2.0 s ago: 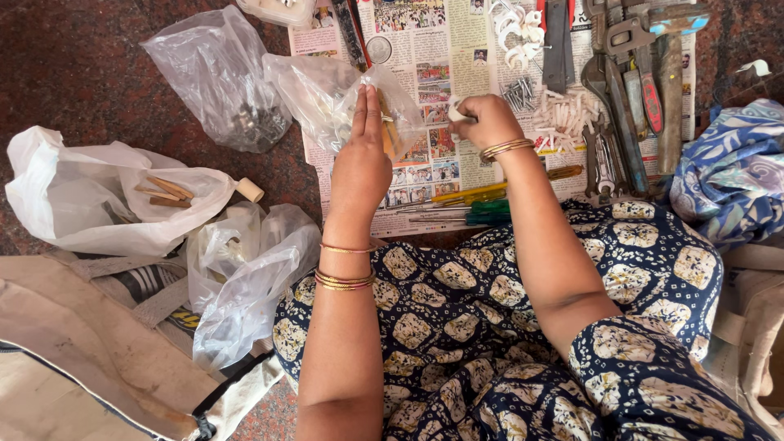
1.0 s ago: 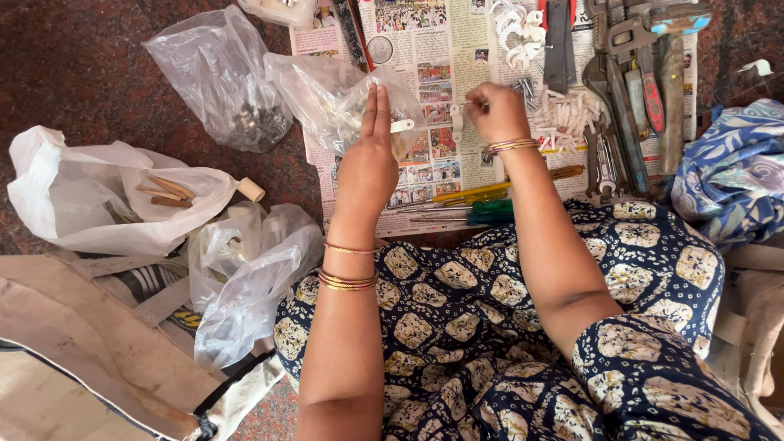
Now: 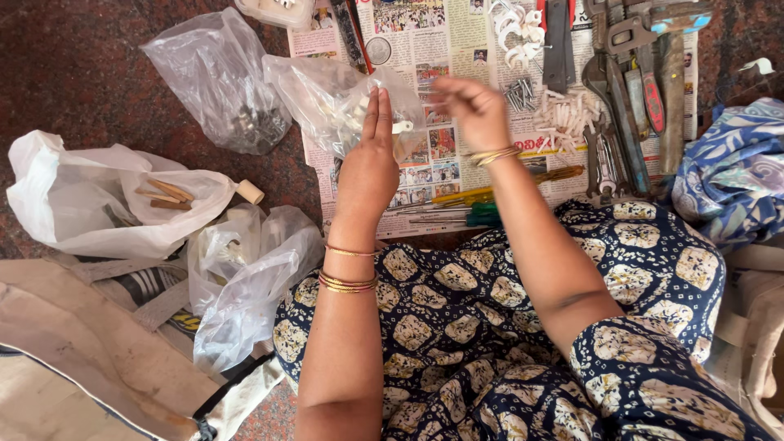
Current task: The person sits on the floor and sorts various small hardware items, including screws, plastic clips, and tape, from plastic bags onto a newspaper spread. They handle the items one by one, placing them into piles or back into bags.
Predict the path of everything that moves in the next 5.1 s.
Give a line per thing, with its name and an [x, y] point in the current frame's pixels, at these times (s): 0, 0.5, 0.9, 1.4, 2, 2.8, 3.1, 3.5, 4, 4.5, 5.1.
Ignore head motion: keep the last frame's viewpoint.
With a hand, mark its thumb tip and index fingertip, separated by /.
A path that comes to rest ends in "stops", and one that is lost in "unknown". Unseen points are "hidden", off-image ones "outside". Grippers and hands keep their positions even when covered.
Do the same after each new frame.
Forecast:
white round knob: hidden hidden hidden hidden hidden hidden [432, 61] [442, 89] stops
white round knob: hidden hidden hidden hidden hidden hidden [470, 38] [471, 41] [483, 72] [494, 104] [419, 130]
left hand: [379, 156]/[377, 92] [379, 162]/[399, 110] [387, 163]/[399, 118] [388, 147]/[378, 101] [379, 158]/[386, 102] [391, 153]/[386, 104] [393, 153]/[385, 103] [388, 148]/[384, 103] [403, 147]/[385, 98] [391, 144]/[390, 103] [387, 157]/[399, 94]
right hand: [447, 96]/[436, 82] [604, 34]/[609, 27] [527, 59]/[524, 55] [505, 65]/[523, 40] outside [431, 41]/[433, 29] [432, 100]/[426, 88] [455, 44]/[455, 30] [446, 42]/[432, 33] [507, 96]/[506, 88] [427, 123]/[422, 120]

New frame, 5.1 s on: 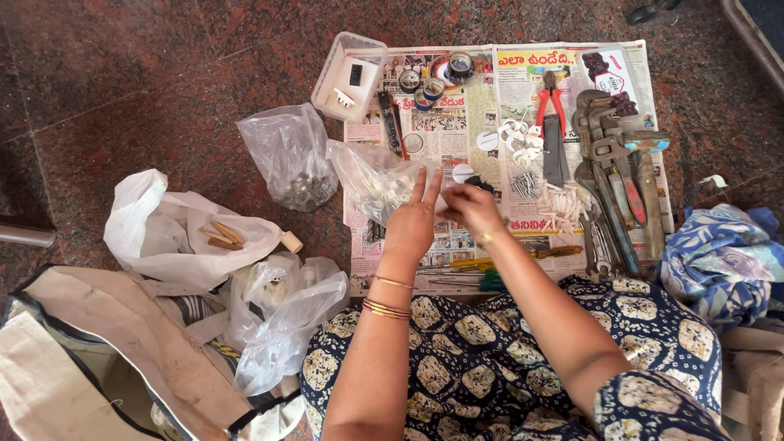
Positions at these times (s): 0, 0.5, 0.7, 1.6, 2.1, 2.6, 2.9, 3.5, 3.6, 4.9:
white round knob: [478, 192] [478, 192] [478, 192] [489, 186] [498, 187] [484, 196] hidden hidden hidden hidden
right hand: [450, 195]/[445, 192] [462, 207]/[453, 192] [504, 213]/[499, 199] [509, 196]/[495, 184] [508, 195]/[513, 178] [491, 199]/[495, 191] [433, 210]/[431, 189] [489, 183]/[475, 167] [482, 189]/[467, 175] [441, 215]/[429, 174]

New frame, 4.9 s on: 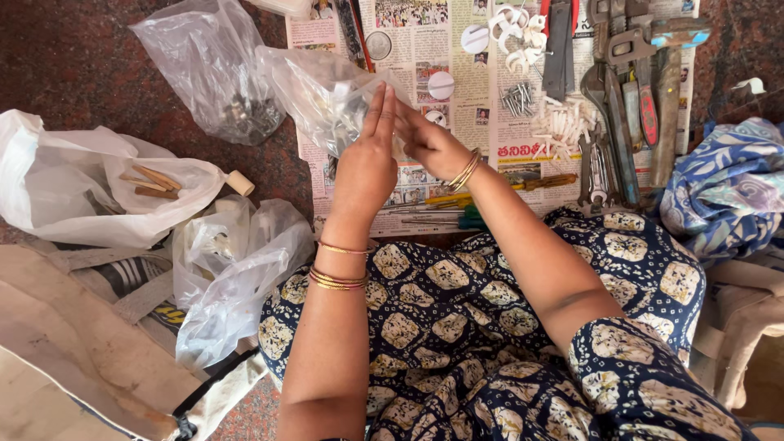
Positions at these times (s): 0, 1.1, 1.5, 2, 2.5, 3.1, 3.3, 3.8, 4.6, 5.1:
clear plastic bag of white fittings: [328, 100] [339, 101] [334, 99] [333, 100] [335, 97] [332, 100] [334, 99] [329, 102] [177, 113] [261, 170]
white round knob: [441, 85] [441, 85] [441, 85] [439, 88] [456, 96] hidden hidden hidden hidden hidden
white round knob with dark markings: [435, 119] [447, 120] [427, 122] [397, 125] hidden hidden hidden hidden hidden hidden
left hand: [378, 157]/[385, 90] [372, 159]/[381, 84] [375, 155]/[375, 89] [377, 161]/[378, 88] [378, 159]/[397, 103] [377, 157]/[385, 93] [377, 154]/[388, 91] [381, 145]/[374, 87] [154, 150]/[106, 118] [235, 118]/[164, 112]
right hand: [411, 152]/[395, 102] [442, 131]/[446, 114] [387, 150]/[378, 116] [450, 94]/[434, 80] [457, 103]/[457, 97] [404, 135]/[387, 112] [430, 107]/[437, 87] [410, 124]/[415, 131] [266, 52]/[276, 61] [270, 136]/[260, 121]

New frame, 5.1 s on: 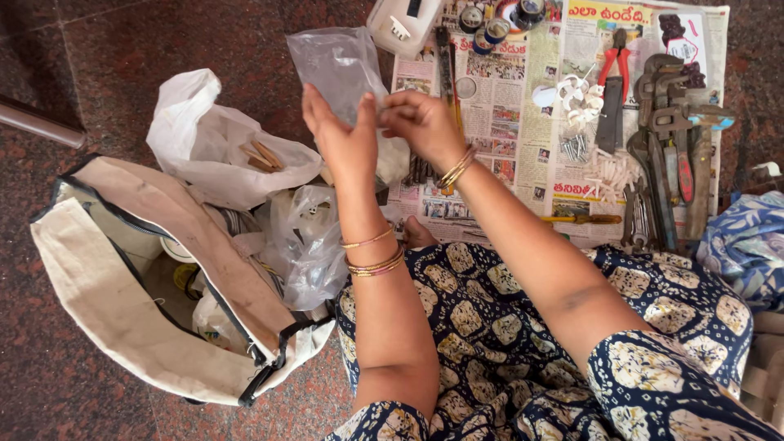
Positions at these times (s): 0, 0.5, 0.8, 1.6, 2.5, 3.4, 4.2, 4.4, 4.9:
clear plastic bag of white fittings: [380, 141] [338, 145] [344, 159] stops
clear plastic box: [405, 21] [405, 21] [405, 21] [405, 21] [490, 83] [510, 122] stops
small black rectangular block: [414, 7] [414, 7] [414, 7] [414, 7] [487, 73] [509, 99] stops
white electrical switch: [399, 28] [399, 28] [399, 28] [399, 28] [483, 112] [505, 150] stops
blue tape roll: [496, 29] [496, 29] [496, 29] [496, 29] [496, 29] [496, 29] [501, 17] [517, 47] [519, 143]
left hand: [365, 98]/[307, 85] [297, 106]/[239, 111] [298, 110]/[237, 114] [479, 89]/[478, 70] [416, 82]/[407, 67] [431, 94]/[427, 83] [433, 85]/[429, 74] [431, 85]/[428, 72] [436, 92]/[433, 78]
right hand: [385, 119]/[380, 106] [328, 195]/[321, 164] [307, 201]/[293, 171] [414, 74]/[419, 27] [508, 144]/[514, 132] [561, 159]/[551, 143] [498, 41]/[493, 38] [522, 63]/[522, 62] [536, 143]/[529, 142]

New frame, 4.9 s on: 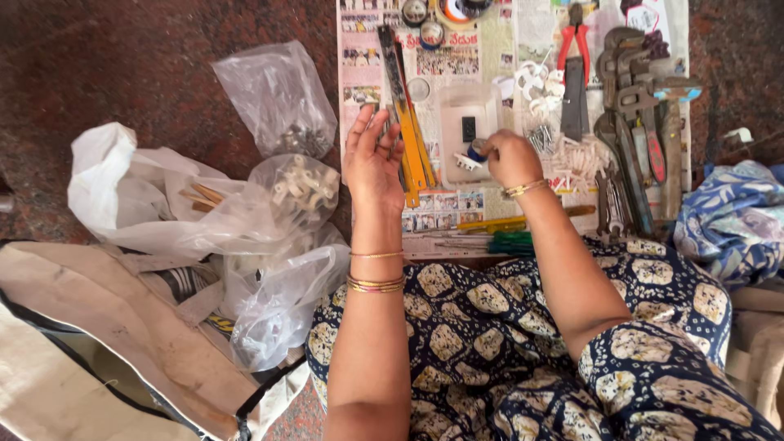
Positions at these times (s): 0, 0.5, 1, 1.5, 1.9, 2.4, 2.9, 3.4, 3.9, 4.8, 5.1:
white electrical switch: [467, 163] [455, 171] [446, 169] stops
blue tape roll: [478, 151] [466, 137] stops
blue tape roll: [431, 34] [431, 34] [431, 34] [434, 22] [469, 162] [462, 157] stops
black tape roll: [414, 11] [414, 11] [414, 11] [414, 11] [414, 11] [414, 11] [414, 11] [411, 19] [434, 37] [442, 142] [442, 142]
left hand: [372, 127]/[369, 110] [377, 126]/[375, 110] [376, 124]/[371, 110] [374, 121]/[370, 107] [378, 126]/[374, 112] [382, 128]/[377, 114] [387, 125]/[383, 114] [391, 127]/[388, 115] stops
right hand: [492, 154]/[485, 153] [471, 172]/[464, 163] [448, 57]/[443, 33] [440, 55]/[429, 42] [485, 174]/[472, 173] [461, 95]/[455, 78] [426, 48]/[418, 35] [422, 53]/[414, 44] [434, 64]/[438, 45] [470, 143]/[458, 144] [490, 95]/[483, 90]

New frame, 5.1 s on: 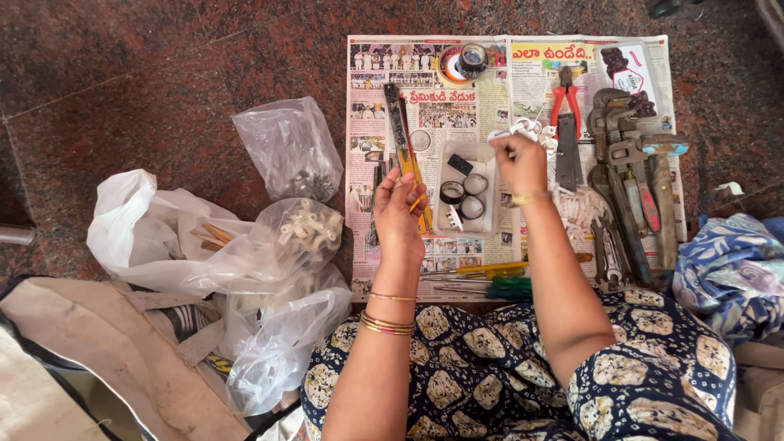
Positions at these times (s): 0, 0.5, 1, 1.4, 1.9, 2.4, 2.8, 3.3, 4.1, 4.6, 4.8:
black tape roll: [473, 56] [473, 55] [484, 147] [479, 173] stops
dark tape roll with blue patterned top: [470, 66] [470, 66] [470, 66] [470, 66] [463, 63] [463, 60] [480, 183] [471, 217] stops
right hand: [499, 148]/[492, 143] [478, 83]/[467, 72] [488, 149]/[498, 155] [487, 171]/[486, 165] [465, 90]/[472, 42] [466, 78]/[460, 51] [466, 206]/[475, 170] [460, 208]/[466, 194] [482, 174]/[482, 166] [466, 89]/[462, 62] [455, 87]/[459, 59]

